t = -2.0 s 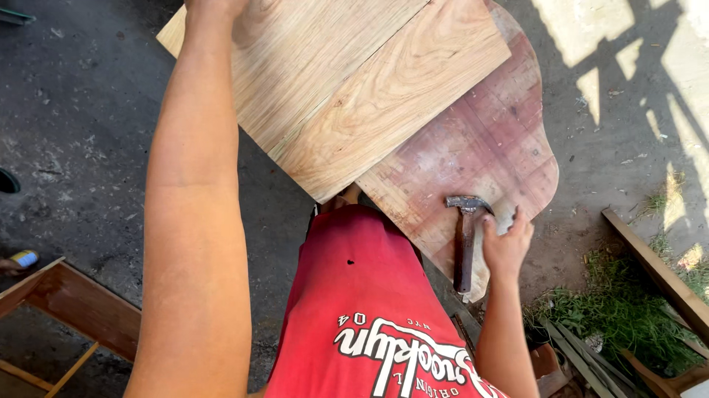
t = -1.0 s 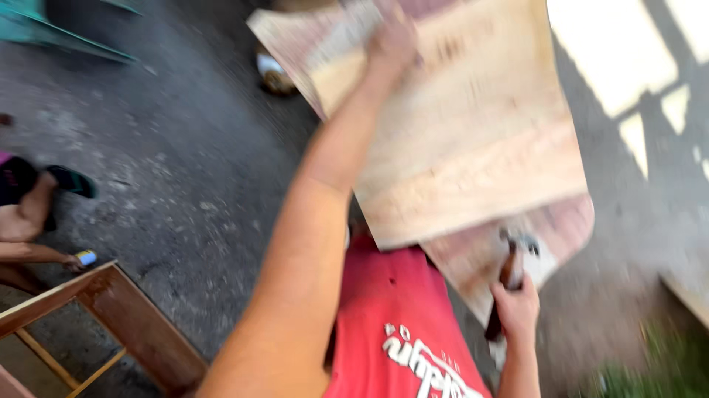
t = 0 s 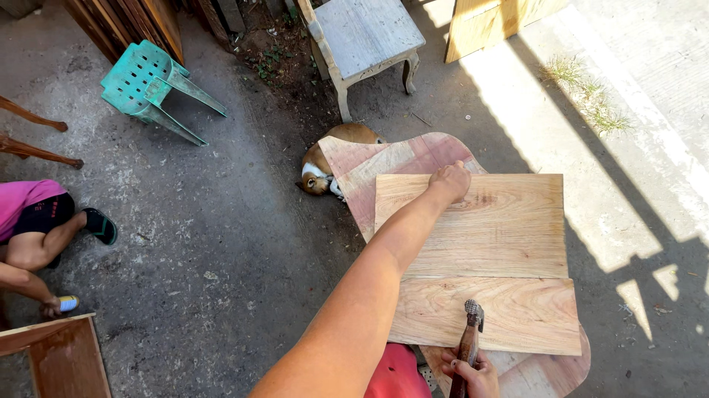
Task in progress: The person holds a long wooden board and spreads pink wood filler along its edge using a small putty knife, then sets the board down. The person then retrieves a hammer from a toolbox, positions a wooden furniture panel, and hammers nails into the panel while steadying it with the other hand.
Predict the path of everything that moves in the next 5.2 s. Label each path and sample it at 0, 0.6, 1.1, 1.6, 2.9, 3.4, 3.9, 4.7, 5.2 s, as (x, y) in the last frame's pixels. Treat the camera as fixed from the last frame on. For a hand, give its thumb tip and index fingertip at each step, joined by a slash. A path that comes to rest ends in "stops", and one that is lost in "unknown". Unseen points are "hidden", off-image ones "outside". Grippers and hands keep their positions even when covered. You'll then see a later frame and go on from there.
claw hammer with wooden handle: (470, 341) (451, 345) (482, 376) (578, 374) (560, 347) (519, 343) (516, 351) (516, 341) (517, 336)
light wooden two-plank panel: (474, 261) (473, 263) (471, 271) (469, 278) (470, 259) (471, 260) (468, 252) stops
left hand: (458, 186)/(463, 178) (463, 200)/(463, 198) unknown
right hand: (452, 356)/(454, 341) (440, 363)/(446, 353) (465, 386)/(482, 393) (548, 373)/(584, 377) (527, 343)/(569, 350) (501, 344)/(530, 346) (497, 350)/(525, 351) (498, 339)/(530, 340) (498, 339)/(527, 339)

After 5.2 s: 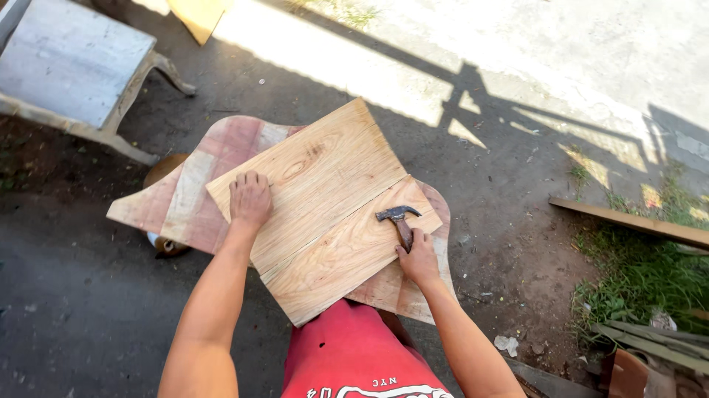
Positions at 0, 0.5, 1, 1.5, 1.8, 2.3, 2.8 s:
claw hammer with wooden handle: (403, 231) (397, 256) (394, 279) (419, 312) (456, 348) (478, 344) (506, 330)
small dark nail: hidden (326, 248) (367, 294) (387, 318) (412, 323) hidden hidden
left hand: (267, 187)/(264, 181) (326, 251)/(326, 248) (369, 300)/(372, 300) (389, 324)/(390, 323) (420, 350)/(418, 347) (431, 359)/(440, 356) (438, 337)/(454, 324)
right hand: (394, 244)/(410, 227) (385, 270)/(397, 252) (386, 302)/(395, 281) (413, 334)/(421, 306) (451, 369)/(457, 340) (466, 363)/(471, 344) (491, 340)/(496, 320)

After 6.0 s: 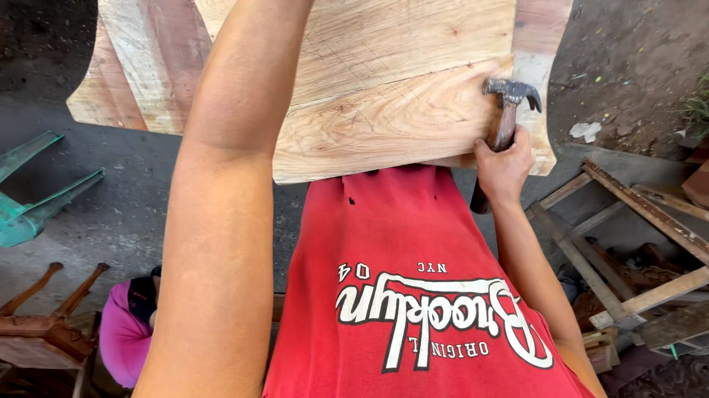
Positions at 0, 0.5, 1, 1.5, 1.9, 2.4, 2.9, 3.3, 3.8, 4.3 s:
claw hammer with wooden handle: (505, 127) (485, 154) (475, 146) (472, 154) (456, 165) (461, 158) (475, 153) (489, 159) (525, 148) (524, 111)
light wooden two-plank panel: (371, 50) (358, 57) (336, 47) (369, 38) (378, 31) (364, 32) (352, 32) stops
right hand: (481, 138)/(508, 126) (459, 159)/(484, 154) (450, 147)/(476, 146) (452, 157)/(475, 155) (440, 169)/(465, 161) (444, 163)/(467, 157) (457, 164)/(481, 156) (474, 189)/(496, 142) (512, 178)/(538, 126) (515, 144)/(543, 85)

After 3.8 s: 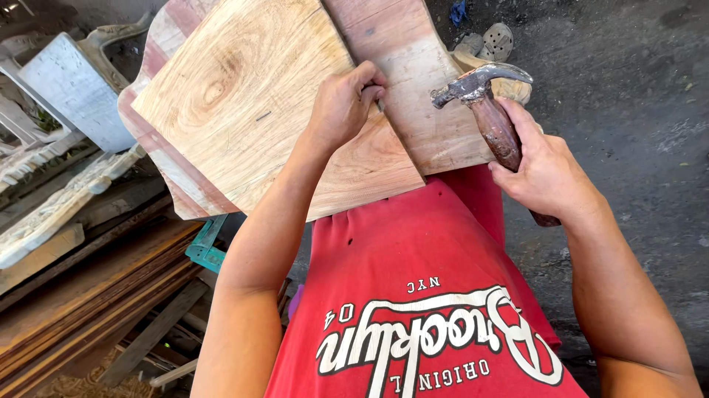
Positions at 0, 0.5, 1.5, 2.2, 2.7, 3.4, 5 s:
claw hammer with wooden handle: (496, 127) (459, 96) (458, 76) (447, 96) (464, 82) (453, 80) (521, 128)
small dark nail: (379, 104) (379, 107) (381, 108) (383, 109) (383, 109) hidden (439, 67)
left hand: (379, 87)/(378, 83) (381, 93)/(380, 78) (382, 96)/(373, 23) (381, 95)/(367, 21) (383, 98)/(370, 23) (386, 99)/(363, 29) unknown
right hand: (492, 167)/(505, 95) (467, 135)/(468, 58) (474, 120)/(461, 34) (468, 127)/(451, 45) (477, 127)/(465, 45) (475, 121)/(454, 45) (510, 157)/(512, 109)

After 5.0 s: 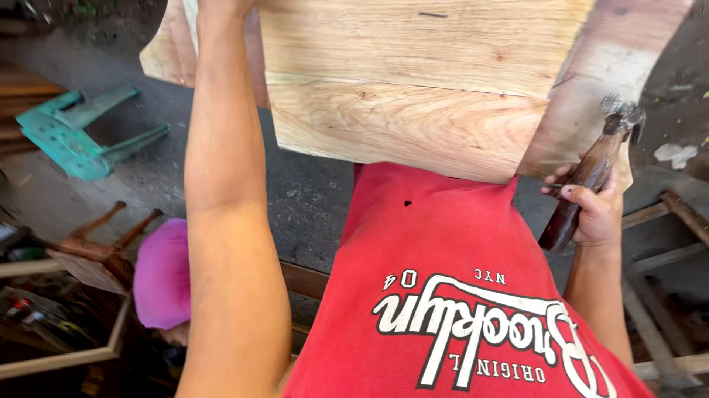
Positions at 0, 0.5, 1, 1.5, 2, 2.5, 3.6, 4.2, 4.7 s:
claw hammer with wooden handle: (593, 171) (571, 159) (582, 174) (599, 173) (596, 169) (626, 181) (653, 120) (691, 105) (642, 124)
light wooden two-plank panel: hidden (423, 40) (457, 27) (473, 25) (451, 12) (455, 4) (424, 14) stops
right hand: (571, 191)/(590, 153) (543, 181)/(562, 150) (553, 189)/(587, 155) (575, 192)/(592, 155) (564, 185)/(588, 160) (596, 196)/(613, 168) (643, 160)/(664, 101) (665, 143)/(706, 78) (652, 154)/(680, 90)

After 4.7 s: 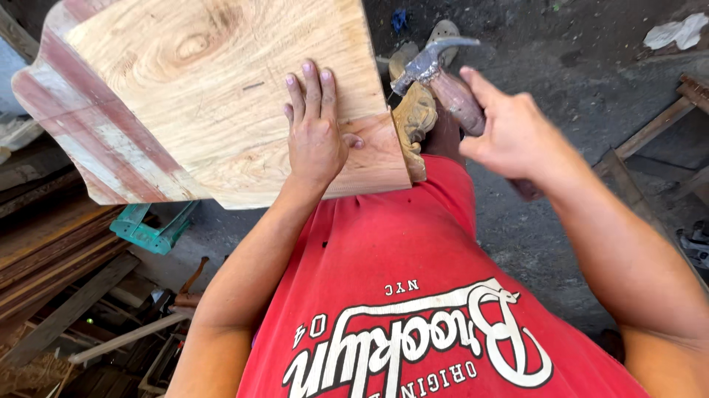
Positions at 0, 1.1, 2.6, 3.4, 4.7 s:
claw hammer with wooden handle: (456, 102) (527, 64) (473, 141) (465, 134) (456, 112)
left hand: (361, 142)/(325, 69) (357, 146)/(321, 76) (360, 102)/(376, 106) (342, 134)/(348, 76) (347, 131)/(366, 68)
right hand: (475, 128)/(480, 51) (508, 112)/(528, 35) (466, 171)/(480, 127) (459, 168)/(473, 116) (456, 151)/(462, 90)

